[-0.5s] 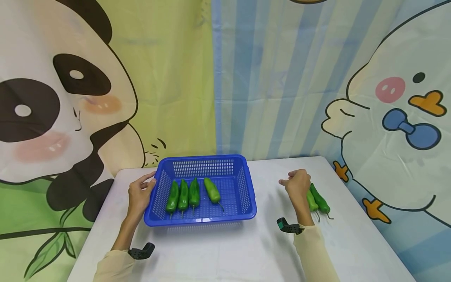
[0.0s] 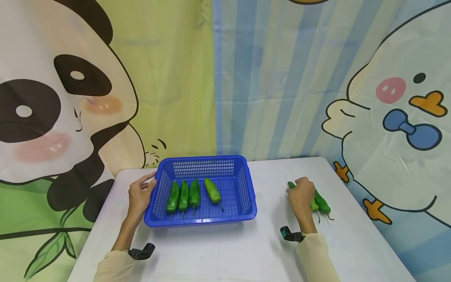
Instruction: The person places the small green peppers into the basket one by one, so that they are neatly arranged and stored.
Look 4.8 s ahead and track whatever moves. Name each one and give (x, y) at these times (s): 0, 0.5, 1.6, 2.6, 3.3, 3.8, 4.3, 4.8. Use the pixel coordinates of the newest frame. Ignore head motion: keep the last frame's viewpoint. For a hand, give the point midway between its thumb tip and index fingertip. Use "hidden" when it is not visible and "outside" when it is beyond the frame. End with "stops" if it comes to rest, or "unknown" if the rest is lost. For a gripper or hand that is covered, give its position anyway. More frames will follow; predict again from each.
dark green pepper: (292, 186) (294, 188) (292, 187) (280, 188) (274, 184) (268, 181) (263, 180) (254, 178)
right hand: (292, 185) (296, 194) (295, 192) (284, 185) (279, 181) (274, 178) (268, 176) (260, 173)

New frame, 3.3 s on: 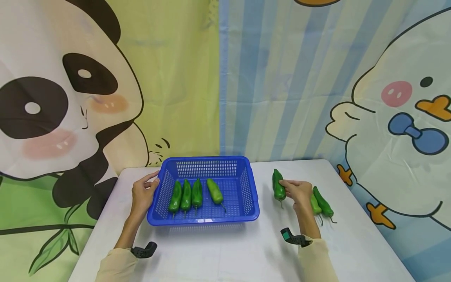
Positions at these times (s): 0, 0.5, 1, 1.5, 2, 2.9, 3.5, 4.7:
dark green pepper: (278, 185) (273, 182) (268, 180) (260, 178) (251, 178) (233, 177) (226, 180) (225, 188)
right hand: (282, 182) (277, 179) (271, 177) (263, 174) (254, 174) (234, 173) (226, 176) (226, 179)

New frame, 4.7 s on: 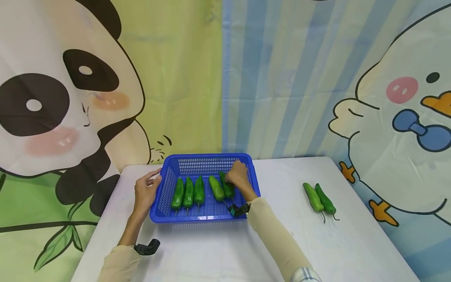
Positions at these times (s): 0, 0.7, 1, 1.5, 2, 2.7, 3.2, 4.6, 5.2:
dark green pepper: (227, 186) (220, 190) stops
right hand: (228, 176) (223, 183) (221, 184) (223, 185) (222, 183) (231, 174) (241, 167) (284, 176) (303, 182)

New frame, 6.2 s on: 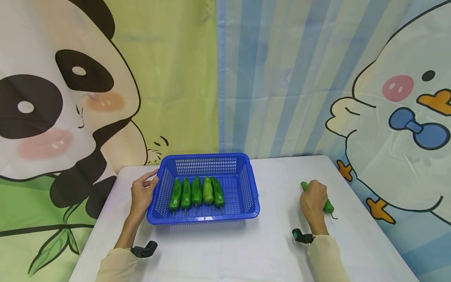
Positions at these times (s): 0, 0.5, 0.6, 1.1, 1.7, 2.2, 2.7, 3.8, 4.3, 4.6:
light green pepper: (307, 188) (306, 187) (306, 187) (301, 188) (294, 196) (287, 194) (281, 186) (270, 180) (263, 179) (260, 179)
right hand: (310, 193) (311, 191) (311, 191) (306, 190) (297, 191) (289, 190) (285, 184) (271, 177) (265, 174) (261, 174)

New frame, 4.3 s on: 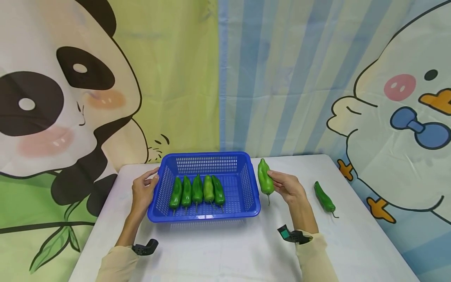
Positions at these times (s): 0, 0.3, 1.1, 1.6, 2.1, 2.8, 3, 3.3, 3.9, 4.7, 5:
light green pepper: (265, 177) (262, 178) (247, 175) (239, 174) (234, 174) (227, 175) (225, 175) (225, 177) (226, 182) (227, 189) (226, 190)
right hand: (266, 173) (262, 173) (248, 169) (241, 168) (235, 170) (228, 169) (226, 169) (225, 170) (226, 177) (231, 177) (231, 180)

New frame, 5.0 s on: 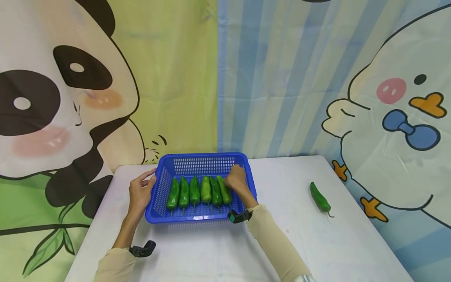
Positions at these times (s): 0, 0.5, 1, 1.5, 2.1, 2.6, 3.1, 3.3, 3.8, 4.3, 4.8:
right hand: (228, 181) (228, 180) (229, 179) (227, 178) (228, 176) (238, 171) (252, 168) (257, 168) (270, 172) (289, 177) (304, 184)

